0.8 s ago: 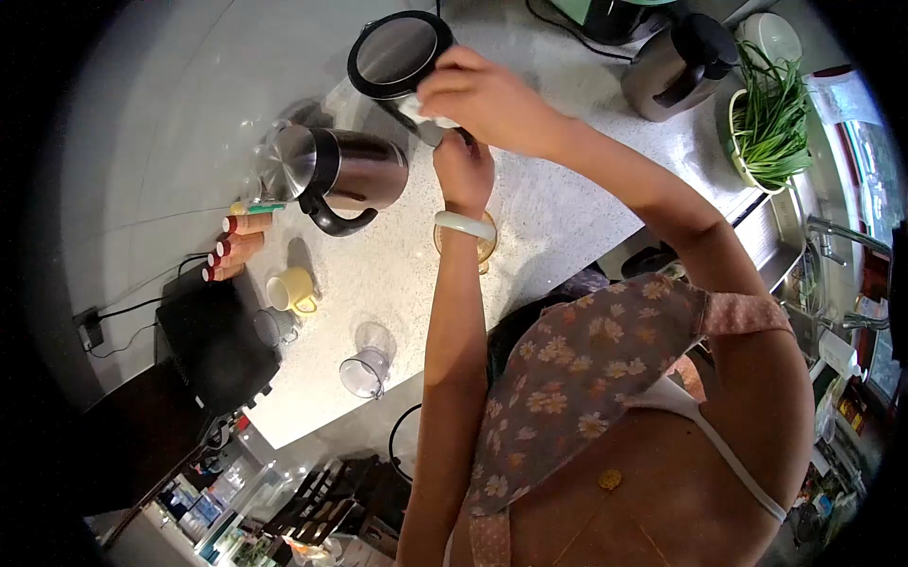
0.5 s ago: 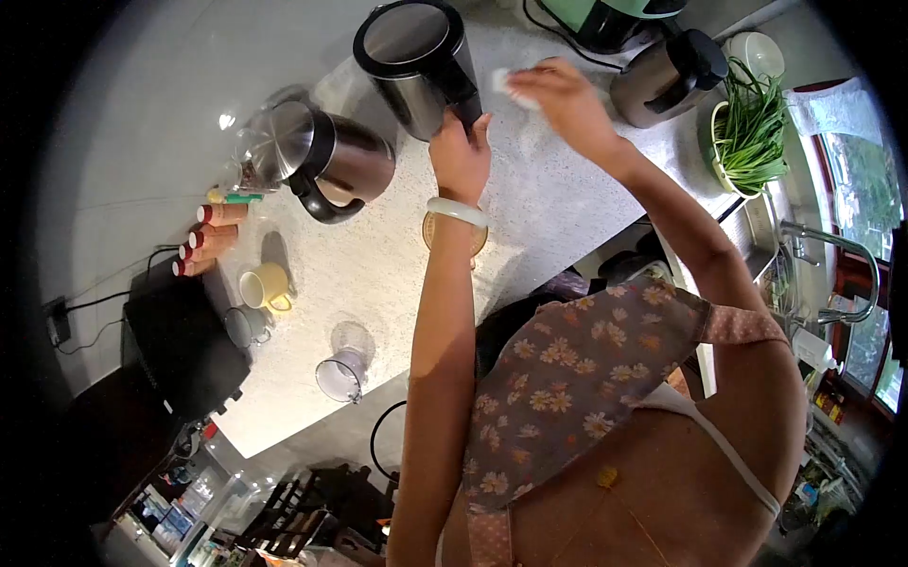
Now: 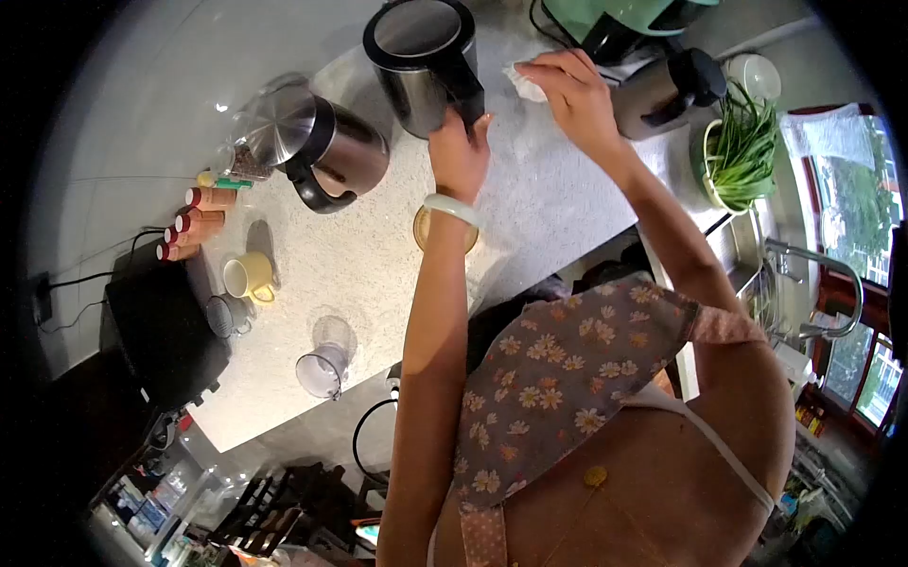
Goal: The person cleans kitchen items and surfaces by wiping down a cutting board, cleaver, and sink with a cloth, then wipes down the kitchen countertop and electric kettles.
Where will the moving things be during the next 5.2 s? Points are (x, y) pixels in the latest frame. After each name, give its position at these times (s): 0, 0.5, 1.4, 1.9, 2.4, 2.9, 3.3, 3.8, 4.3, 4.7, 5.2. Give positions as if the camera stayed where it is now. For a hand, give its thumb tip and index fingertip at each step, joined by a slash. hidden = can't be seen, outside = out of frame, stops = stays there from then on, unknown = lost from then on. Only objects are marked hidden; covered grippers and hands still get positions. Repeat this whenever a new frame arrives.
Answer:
dark steel electric kettle with black-rimmed lid: (424, 69) (405, 79) (381, 90) (382, 87) (382, 96) (404, 72) (448, 39) (536, 42) (537, 51) (528, 59) (528, 70)
white wiping cloth: (525, 84) (434, 100) (392, 122) (372, 95) (344, 59) outside (483, 16) (479, 73) (488, 92) (471, 131) (468, 173)
left hand: (488, 114)/(468, 111) (488, 118)/(465, 118) (472, 119)/(463, 119) (477, 115)/(459, 114) (477, 114)/(456, 118) (477, 111)/(451, 115) (482, 115)/(459, 112) (471, 113)/(469, 117) (467, 114)/(464, 115) (459, 114)/(460, 121) (470, 110)/(471, 121)
right hand: (534, 90)/(511, 75) (459, 94)/(429, 93) (407, 131)/(399, 130) (385, 106)/(388, 104) (372, 56)/(357, 59) outside (492, 65)/(484, 29) (487, 92)/(477, 69) (486, 108)/(487, 90) (478, 137)/(475, 130) (480, 191)/(473, 181)

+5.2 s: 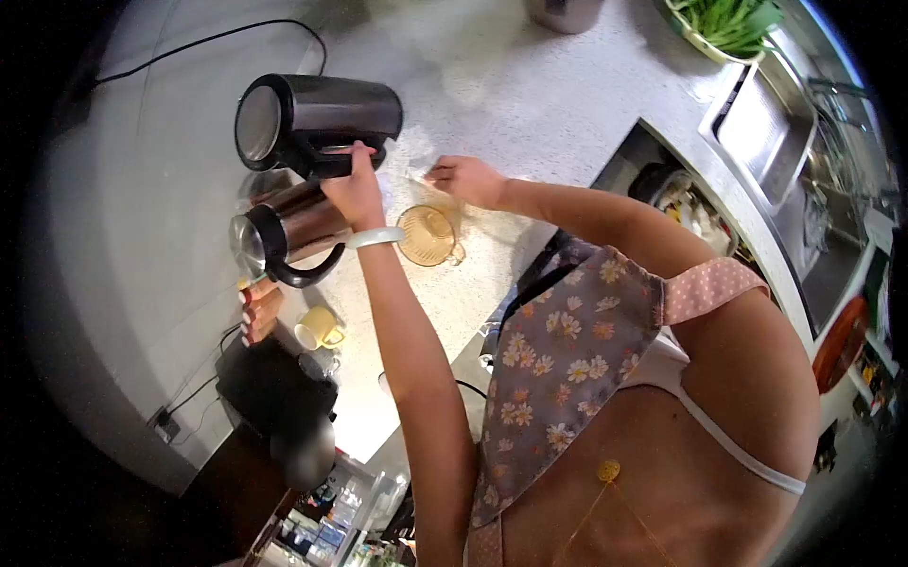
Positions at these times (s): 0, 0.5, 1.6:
dark steel electric kettle with black-rimmed lid: (319, 122) (323, 145) (502, 475)
white wiping cloth: (423, 173) hidden (584, 281)
left hand: (359, 143)/(366, 151) (365, 137)/(365, 148) (669, 514)/(693, 484)
right hand: (443, 182)/(434, 175) (530, 214)/(531, 201) (599, 290)/(588, 279)

